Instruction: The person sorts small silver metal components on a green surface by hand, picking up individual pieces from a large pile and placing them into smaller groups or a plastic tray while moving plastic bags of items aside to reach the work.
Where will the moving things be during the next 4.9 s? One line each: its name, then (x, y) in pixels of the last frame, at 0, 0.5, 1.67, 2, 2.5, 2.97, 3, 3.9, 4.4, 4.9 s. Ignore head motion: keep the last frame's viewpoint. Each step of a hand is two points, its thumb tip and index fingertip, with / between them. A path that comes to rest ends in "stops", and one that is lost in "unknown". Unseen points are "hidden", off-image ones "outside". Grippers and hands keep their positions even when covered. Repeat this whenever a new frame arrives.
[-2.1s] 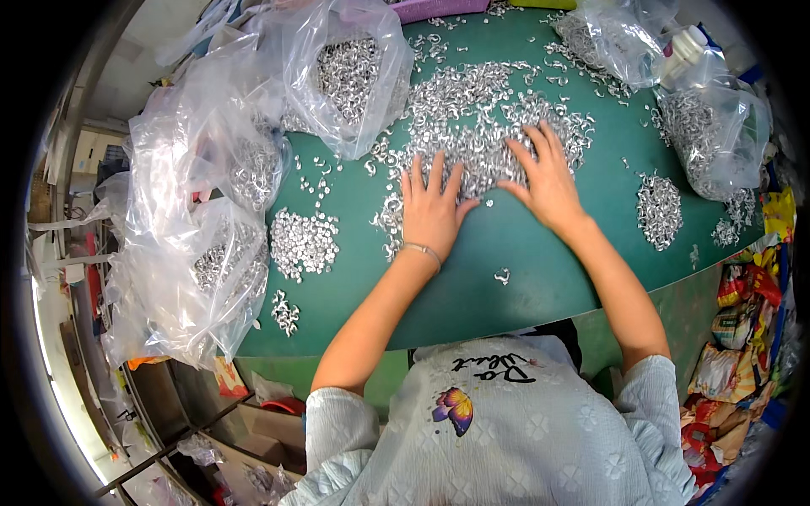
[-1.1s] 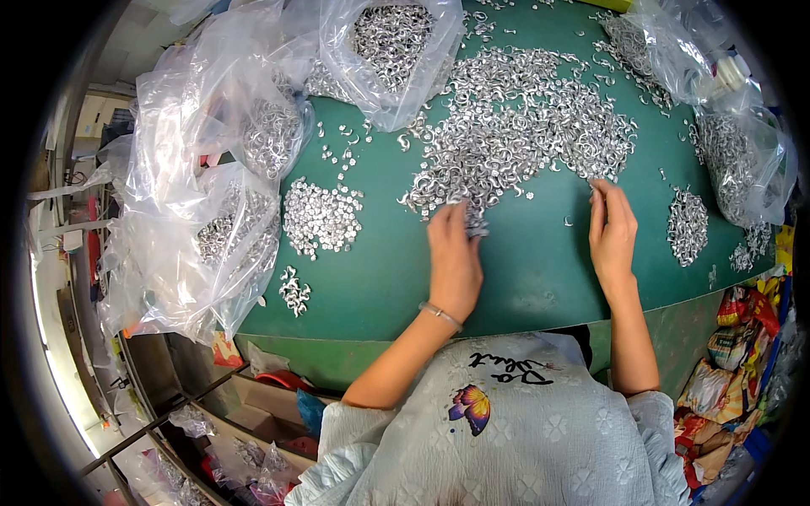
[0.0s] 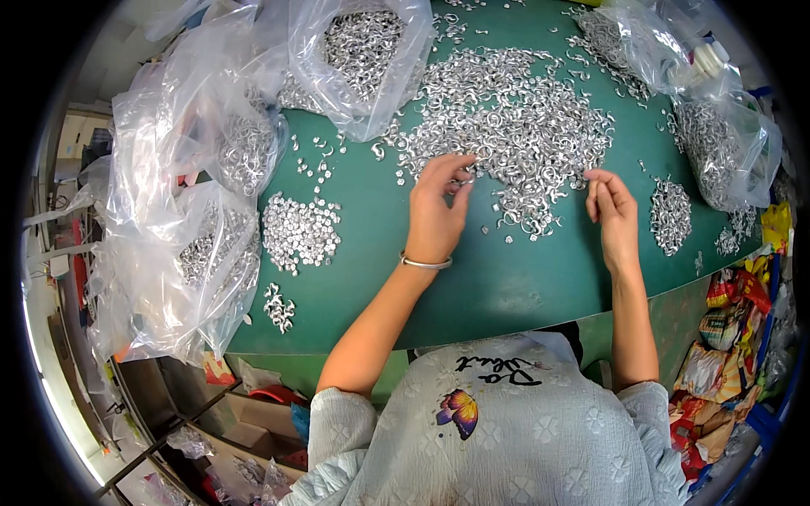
left hand: (468, 186)/(474, 157) (480, 199)/(490, 175) (526, 204)/(532, 187) (515, 215)/(519, 194) (521, 201)/(522, 190) (519, 207)/(516, 190) (519, 207)/(517, 190) (523, 183)/(519, 160) (473, 187)/(471, 181) (543, 201)/(545, 192)
right hand: (596, 182)/(580, 177) (560, 208)/(562, 206) (577, 193)/(582, 197) (562, 207)/(569, 200) (570, 237)/(582, 226) (593, 190)/(584, 197) (583, 191)/(576, 198) (539, 192)/(551, 201) (552, 201)/(564, 197) (603, 192)/(599, 202)

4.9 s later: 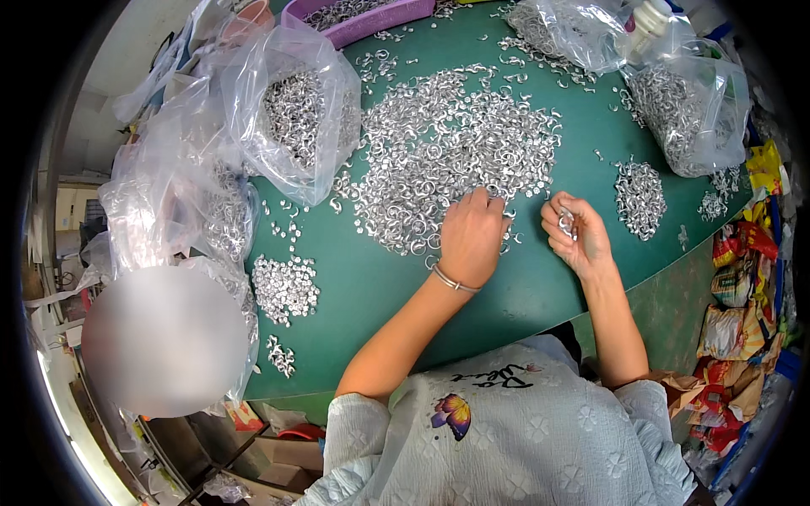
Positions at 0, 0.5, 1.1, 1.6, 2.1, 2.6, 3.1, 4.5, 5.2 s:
handful of silver metal pieces: hidden (451, 229) (456, 249) hidden hidden hidden hidden hidden hidden
small bunch of curved silver metal pieces: (567, 224) (536, 218) (502, 267) hidden hidden hidden hidden hidden (475, 184)
left hand: (500, 218)/(501, 208) (469, 224)/(466, 217) (480, 242)/(477, 238) (478, 261)/(470, 249) (451, 265)/(453, 269) (418, 242)/(416, 229) (396, 248)/(406, 237) (397, 215)/(390, 208) (393, 232)/(387, 220)
right hand: (558, 196)/(556, 207) (507, 219)/(511, 209) (492, 231)/(485, 253) (556, 213)/(541, 230) (530, 238)/(518, 245) (461, 230)/(464, 223) (456, 226)/(454, 221) (450, 218)/(450, 214) (460, 192)/(461, 184)

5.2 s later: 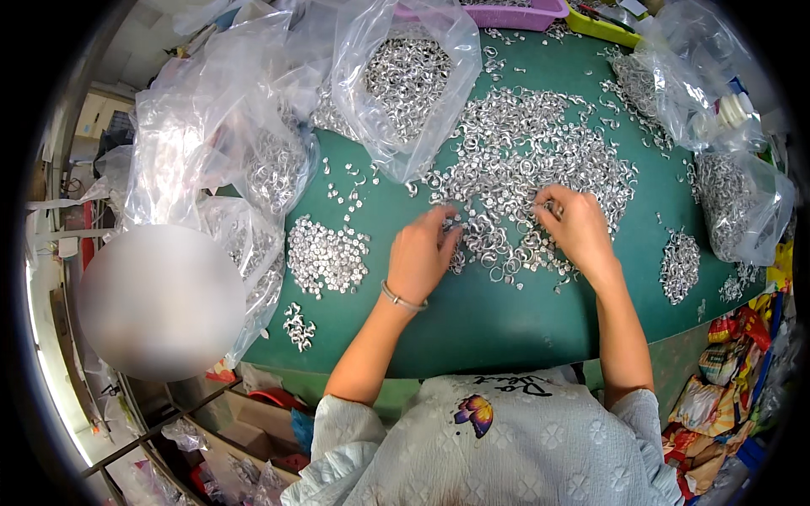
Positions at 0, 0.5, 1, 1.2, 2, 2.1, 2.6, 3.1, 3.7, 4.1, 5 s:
handful of silver metal pieces: hidden (461, 191) (430, 193) (454, 196) (440, 219) (438, 225) (468, 201) (442, 224) (423, 255) (456, 270) (451, 325)
small bunch of curved silver metal pieces: (554, 209) (543, 196) (529, 181) (562, 207) hidden hidden hidden (551, 223) (525, 216) (540, 218) hidden
left hand: (462, 230)/(460, 217) (476, 192)/(474, 187) (447, 188)/(444, 183) (468, 194)/(460, 184) (454, 203)/(458, 198) (449, 207)/(455, 200) (473, 203)/(472, 193) (450, 199)/(459, 201) (425, 219)/(450, 220) (458, 233)/(486, 232) (448, 288)/(457, 296)
right hand: (538, 212)/(541, 204) (515, 188)/(514, 181) (532, 173)/(522, 174) (556, 175)/(542, 178) (493, 217)/(492, 207) (489, 219)/(490, 210) (495, 222)/(499, 214) (545, 191)/(530, 201) (501, 212)/(501, 206) (506, 217)/(504, 219) (537, 284)/(545, 256)

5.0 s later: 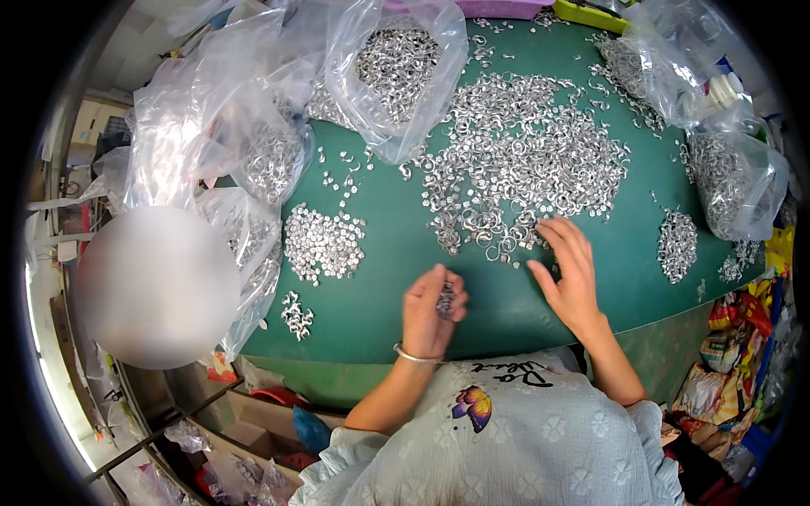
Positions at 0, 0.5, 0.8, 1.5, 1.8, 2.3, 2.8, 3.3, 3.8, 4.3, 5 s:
handful of silver metal pieces: (444, 300) (399, 290) (379, 289) (379, 289) (379, 289) (379, 289) (379, 289) (379, 289) (379, 289) (379, 289) hidden
left hand: (442, 270)/(452, 278) (414, 285)/(407, 268) (435, 248)/(427, 224) (449, 218)/(455, 203) (465, 219)/(469, 208) (426, 268)/(431, 258) (514, 230)/(514, 213) (465, 257)/(464, 246) (465, 288)/(471, 272) (505, 220)/(517, 203) (507, 217)/(518, 205)
right hand: (531, 263)/(537, 234) (498, 251)/(493, 239) (557, 225)/(554, 214) (519, 225)/(517, 212) (527, 230)/(525, 211) (542, 226)/(542, 218) (539, 231)/(540, 209) (527, 232)/(527, 216) (521, 233)/(523, 213) (541, 223)/(548, 211) (565, 227)/(571, 230)

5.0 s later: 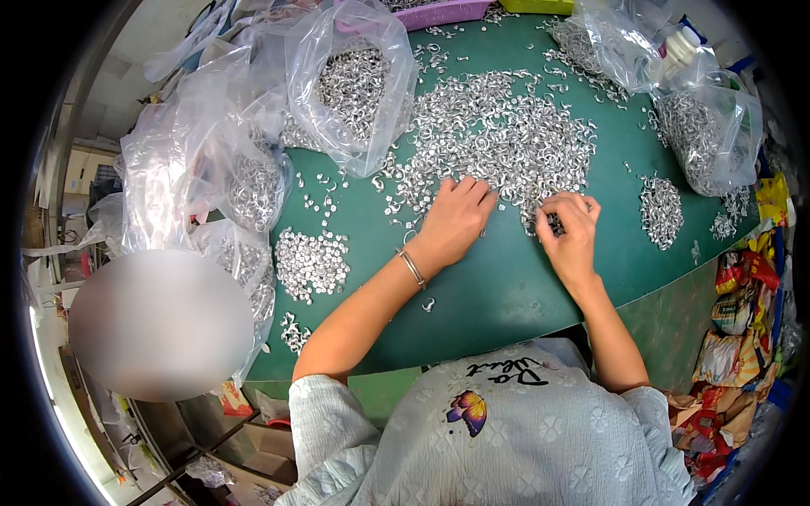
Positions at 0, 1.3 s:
left hand: (482, 213)/(490, 200) (461, 194)/(460, 190)
right hand: (539, 213)/(545, 214) (482, 267)/(480, 262)

